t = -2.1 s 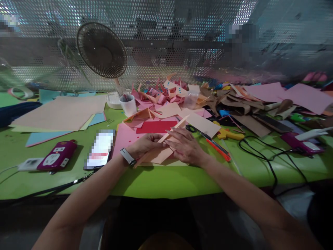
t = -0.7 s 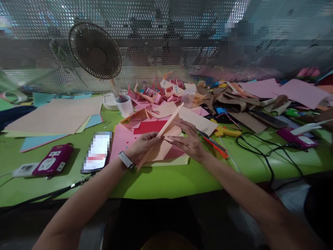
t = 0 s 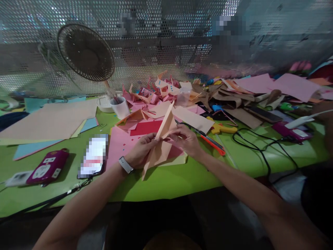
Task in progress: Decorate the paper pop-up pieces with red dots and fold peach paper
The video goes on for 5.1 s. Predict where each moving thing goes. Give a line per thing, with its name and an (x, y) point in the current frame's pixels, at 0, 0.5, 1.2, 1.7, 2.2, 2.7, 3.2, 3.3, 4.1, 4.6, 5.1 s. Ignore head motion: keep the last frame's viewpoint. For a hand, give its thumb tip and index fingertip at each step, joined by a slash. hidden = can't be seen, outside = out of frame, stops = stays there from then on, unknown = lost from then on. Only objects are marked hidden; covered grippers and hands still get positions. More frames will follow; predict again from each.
folded peach paper: (161, 141) (162, 141) (162, 143) (162, 142) (162, 141) (161, 142) (161, 146) (161, 147) (165, 152) (166, 150) (166, 149)
left hand: (163, 140)/(164, 138) (160, 138)/(162, 137) (162, 143)/(160, 132) (162, 143)/(161, 131) (162, 140)/(160, 127) (161, 141)/(159, 133) (163, 145)/(162, 137) (163, 146)/(162, 140) (164, 157)/(166, 143) (165, 158)/(168, 150) (163, 157)/(168, 147)
right hand: (170, 138)/(169, 136) (171, 137)/(171, 136) (170, 135)/(171, 137) (171, 134)/(171, 132) (166, 141)/(167, 125) (171, 142)/(168, 124) (167, 146)/(163, 145) (167, 147)/(164, 145) (170, 148)/(168, 150) (170, 144)/(170, 145) (170, 142)/(172, 144)

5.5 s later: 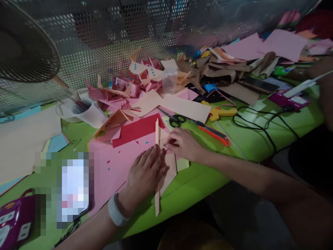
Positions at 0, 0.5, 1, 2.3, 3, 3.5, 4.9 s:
left hand: (164, 167)/(165, 151) (164, 166)/(163, 151) (165, 165)/(163, 153) (165, 165)/(164, 153) (165, 165)/(165, 153) (165, 166)/(166, 157) (157, 153)/(152, 153)
right hand: (166, 145)/(168, 146) (167, 144)/(167, 143) (168, 143)/(165, 142) (166, 150)/(163, 140) (176, 146)/(162, 140) (171, 148)/(165, 142) (172, 147)/(164, 143)

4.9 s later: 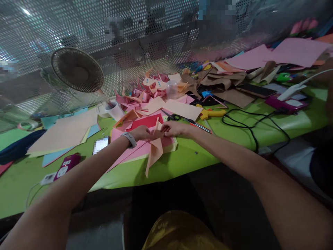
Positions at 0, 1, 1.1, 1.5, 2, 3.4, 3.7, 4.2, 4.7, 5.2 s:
left hand: (154, 139)/(150, 138) (151, 144)/(151, 138) (151, 144)/(152, 138) (149, 145)/(151, 136) (149, 138)/(150, 131) (155, 152)/(158, 146) (154, 149)/(157, 144) (160, 146)/(158, 140) stops
right hand: (167, 137)/(161, 133) (161, 143)/(164, 141) (161, 143)/(164, 141) (158, 139)/(164, 137) (156, 133)/(158, 131) (164, 139)/(161, 141) (165, 140)/(161, 140) (167, 138)/(162, 138) (165, 138)/(164, 141) (165, 139)/(166, 143)

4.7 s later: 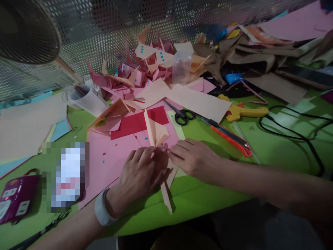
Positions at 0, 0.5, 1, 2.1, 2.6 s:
right hand: (175, 155)/(172, 156) (174, 156)/(174, 160) (171, 145)/(175, 150) (171, 155)/(180, 153) (166, 158)/(180, 155)

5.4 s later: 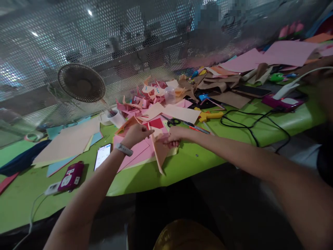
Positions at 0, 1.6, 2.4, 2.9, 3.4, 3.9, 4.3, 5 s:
folded peach paper: (158, 142) (143, 136) (149, 139) (156, 155) (147, 123) (144, 130) (139, 133) (137, 132)
left hand: (155, 133)/(146, 139) (143, 135)/(148, 132) (149, 141)/(151, 146) (150, 157)/(144, 163) (116, 122)/(121, 120) (146, 132)/(150, 134) (142, 131)/(144, 133) (142, 132)/(147, 132)

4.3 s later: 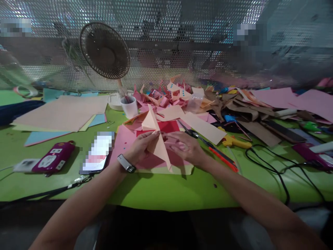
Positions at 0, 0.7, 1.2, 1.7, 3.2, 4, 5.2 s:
left hand: (161, 133)/(161, 136) (164, 135)/(166, 137) (163, 135)/(168, 137) (167, 140)/(169, 139) (168, 140)/(170, 142) (169, 141)/(171, 142) (166, 137)/(166, 141)
right hand: (169, 148)/(163, 139) (167, 156)/(162, 151) (166, 152)/(165, 152) (167, 145)/(169, 151) (167, 145)/(172, 151) (167, 146)/(174, 152) (165, 148)/(168, 151)

